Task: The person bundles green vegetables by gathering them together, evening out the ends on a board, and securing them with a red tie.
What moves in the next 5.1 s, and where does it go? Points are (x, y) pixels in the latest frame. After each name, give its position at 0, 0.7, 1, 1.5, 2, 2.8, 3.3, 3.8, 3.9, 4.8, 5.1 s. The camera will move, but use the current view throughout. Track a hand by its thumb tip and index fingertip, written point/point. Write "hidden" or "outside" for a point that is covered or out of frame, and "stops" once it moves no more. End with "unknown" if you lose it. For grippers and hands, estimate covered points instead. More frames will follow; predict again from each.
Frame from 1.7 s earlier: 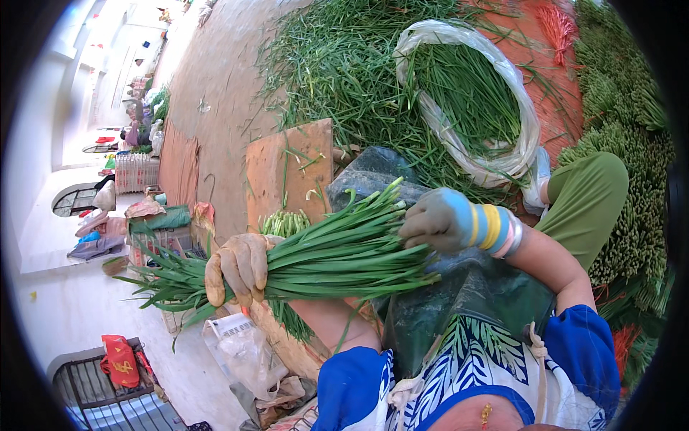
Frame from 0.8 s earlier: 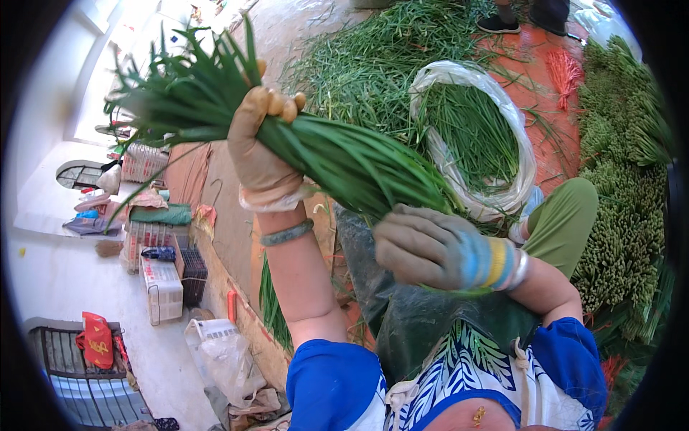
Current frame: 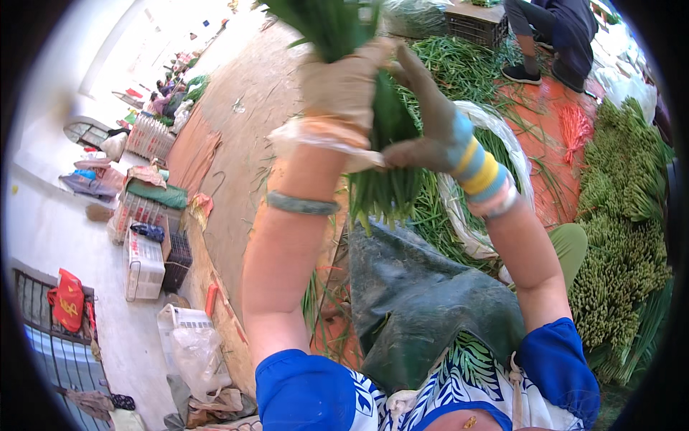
bunch of green chives: (371, 97) (322, 194) (335, 222) (324, 218) (325, 217) (330, 216) (330, 216) (394, 173) (393, 175) (273, 222) (289, 222)
left hand: (387, 47)/(372, 37) (310, 260)/(350, 219) (337, 254)/(359, 239) (352, 257)/(372, 242) (362, 255)/(380, 237) (364, 251)/(383, 236) (370, 252)/(375, 244) (381, 216)/(354, 190) (385, 220)/(358, 192) (288, 262)/(285, 265) (284, 266)/(286, 260)
right hand: (379, 158)/(404, 55) (309, 159)/(305, 156) (336, 214)/(341, 186) (347, 227)/(354, 197) (364, 224)/(373, 223) (378, 188)/(376, 187) (380, 237)/(371, 224) (401, 204)/(376, 192) (401, 205)/(375, 197) (303, 252)/(293, 251) (311, 245)/(299, 250)

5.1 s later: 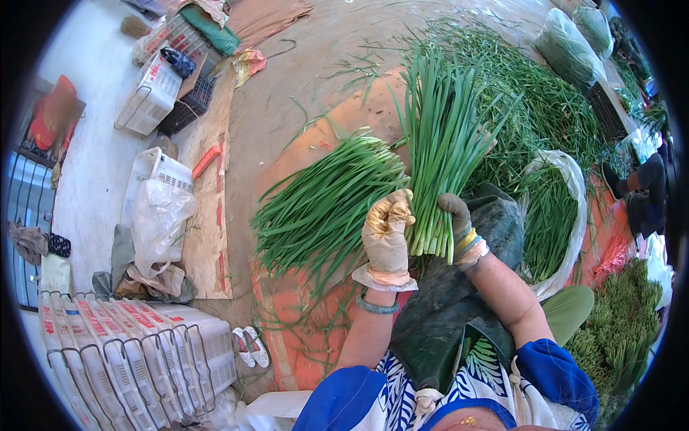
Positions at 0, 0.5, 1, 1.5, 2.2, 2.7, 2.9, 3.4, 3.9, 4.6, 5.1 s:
bunch of green chives: (439, 156) (472, 161) (508, 161) (290, 138) (343, 201) stops
left hand: (401, 203)/(402, 195) (436, 192)/(433, 184) (390, 272)/(393, 264) (402, 235)/(381, 202) (368, 213)/(339, 157) (376, 220)/(359, 168) (376, 219)/(359, 168) (375, 218)/(358, 165) (373, 218)/(355, 166) stops
right hand: (442, 198)/(413, 190) (468, 200)/(441, 189) (507, 187)/(478, 165) (358, 169)/(337, 133) (372, 197)/(351, 172) (389, 154)/(380, 153) (388, 158)/(381, 155) (438, 94)/(441, 76) (369, 148)/(367, 146) (388, 144)/(388, 136) (458, 105)/(454, 103)

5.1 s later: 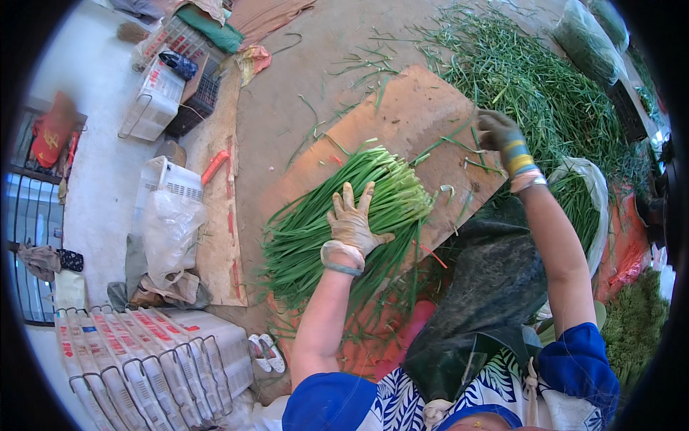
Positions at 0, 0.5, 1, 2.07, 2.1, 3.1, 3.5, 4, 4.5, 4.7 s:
right hand: (483, 116)/(478, 112) (381, 147)/(383, 142) (480, 185)/(477, 182) (407, 205)/(421, 188) (407, 203)/(419, 188) (398, 182)/(395, 178) (407, 184)/(403, 179) (508, 121)/(507, 116) (388, 192)/(386, 188) (393, 184)/(391, 178)

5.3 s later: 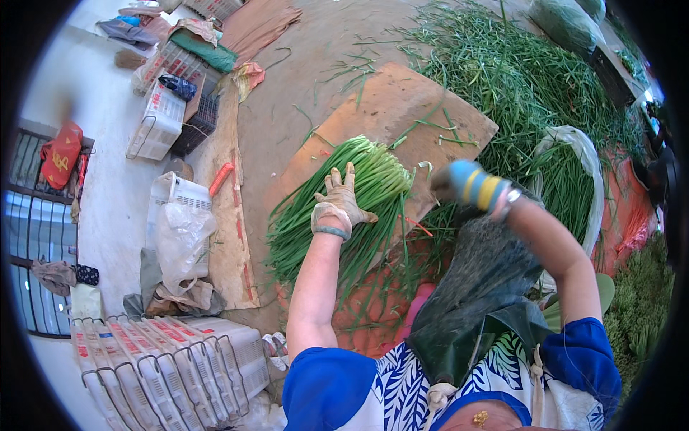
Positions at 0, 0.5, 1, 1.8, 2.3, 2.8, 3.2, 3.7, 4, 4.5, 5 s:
bunch of green chives: (342, 210) (342, 210) (342, 210) (342, 210) (342, 210) (342, 210) (352, 207) (365, 214) stops
large bunch of green chives: (323, 203) (323, 203) (323, 203) (323, 203) (323, 203) (323, 203) (350, 204) (364, 212) stops
red tie: (420, 226) hidden hidden (369, 204) (377, 208) (381, 218) (370, 199) (395, 175) (389, 171) (384, 170) (393, 169)
left hand: (374, 222)/(347, 163) (389, 219)/(351, 164) (384, 216)/(352, 162) (316, 157)/(313, 161) (331, 158)/(326, 168) (337, 159)/(338, 154) (345, 165)/(344, 166) (381, 182)/(382, 177) stops
right hand: (438, 195)/(434, 188) (385, 203)/(387, 202) (419, 221)/(410, 223) (372, 215)/(370, 215) (379, 214)/(379, 214) (387, 223)/(383, 224) (375, 214)/(376, 215) (394, 195)/(394, 195) (392, 184)/(392, 190) stops

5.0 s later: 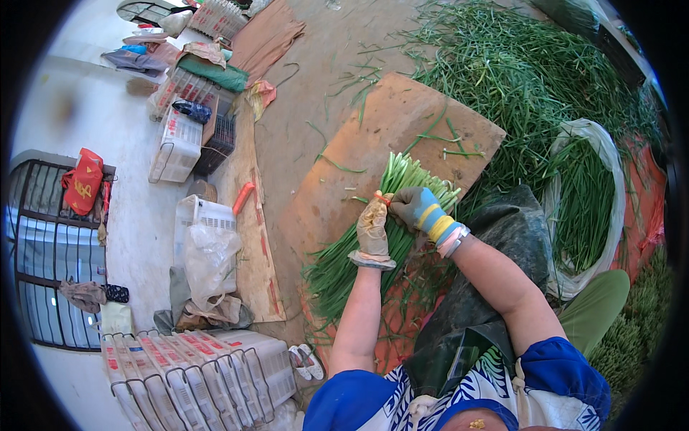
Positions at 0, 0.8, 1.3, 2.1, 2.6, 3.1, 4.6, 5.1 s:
bunch of green chives: (368, 235) (382, 226) (368, 224) (362, 254) (373, 244) (331, 260) (303, 238) (320, 194)
large bunch of green chives: (366, 233) (401, 227) (378, 224) (352, 254) (361, 243) (321, 262) (300, 237) (316, 195)
red tie: (385, 198) (373, 197) (366, 197) (414, 231) (396, 214) (360, 235) (375, 235) (387, 229)
left hand: (383, 206)/(384, 196) (387, 220)/(384, 218) (395, 224)/(360, 193) (418, 231)/(368, 202) (449, 254)/(403, 224) (374, 271)/(378, 244) (382, 254)/(371, 234) (390, 253)/(373, 228)
right hand: (390, 207)/(394, 214) (382, 220)/(377, 210) (369, 208)/(368, 204) (397, 170)/(398, 169) (375, 201)/(378, 184) (366, 265)/(348, 219) (378, 257)/(355, 203) (382, 250)/(370, 204)

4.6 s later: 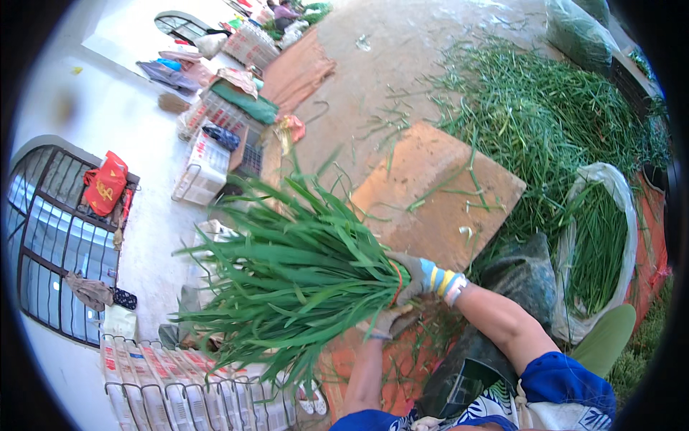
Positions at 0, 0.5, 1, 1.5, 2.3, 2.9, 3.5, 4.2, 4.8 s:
bunch of green chives: (328, 280) (348, 240) (418, 240) (401, 225) (401, 220) (415, 235) (416, 248) (425, 246) (430, 245)
large bunch of green chives: (328, 280) (348, 240) (418, 240) (401, 225) (401, 220) (415, 235) (416, 248) (425, 246) (430, 245)
red tie: (398, 282) (409, 277) (397, 277) (383, 262) (379, 256) (391, 270) (398, 268) (411, 267) (406, 268)
left hand: (403, 301)/(393, 281) (411, 300)/(396, 275) (396, 302)/(362, 264) (391, 288)/(352, 243) (388, 282)/(351, 241) (439, 305)/(404, 267) (349, 323)/(343, 308) (387, 296)/(382, 289) (387, 306)/(381, 306)
right hand: (400, 304)/(381, 251) (403, 297)/(396, 253) (417, 319)/(426, 313) (414, 274)/(411, 262) (396, 272)/(398, 268) (415, 257)/(410, 247) (402, 269)/(405, 276) (414, 273)/(416, 281) (410, 275)/(412, 284)

